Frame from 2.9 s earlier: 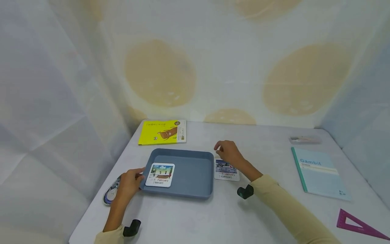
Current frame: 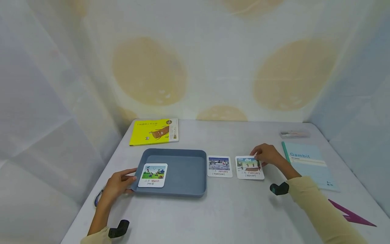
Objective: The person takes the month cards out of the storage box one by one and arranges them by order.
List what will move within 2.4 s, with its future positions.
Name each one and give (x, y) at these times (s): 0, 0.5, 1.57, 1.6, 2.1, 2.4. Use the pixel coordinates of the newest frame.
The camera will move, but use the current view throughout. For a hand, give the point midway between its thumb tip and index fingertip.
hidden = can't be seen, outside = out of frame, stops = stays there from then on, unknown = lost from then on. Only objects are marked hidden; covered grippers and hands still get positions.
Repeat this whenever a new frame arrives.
right hand: (254, 157) (253, 158) (200, 148) (197, 149) (162, 164) (163, 168)

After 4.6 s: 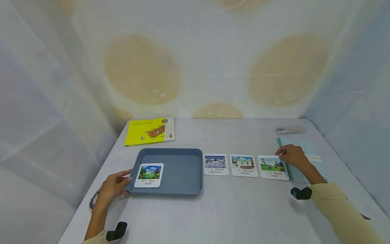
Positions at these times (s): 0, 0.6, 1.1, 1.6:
right hand: (279, 156) (276, 152) (225, 143) (175, 153)

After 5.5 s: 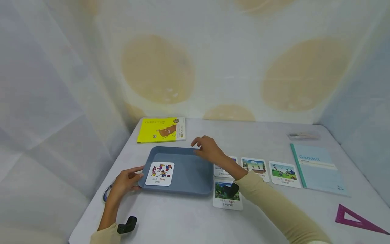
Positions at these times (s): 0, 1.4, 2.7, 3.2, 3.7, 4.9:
May picture card: (160, 174) (165, 172) (262, 184) (260, 197) stops
right hand: (194, 149) (173, 159) (267, 170) (265, 183) (246, 169) (166, 167)

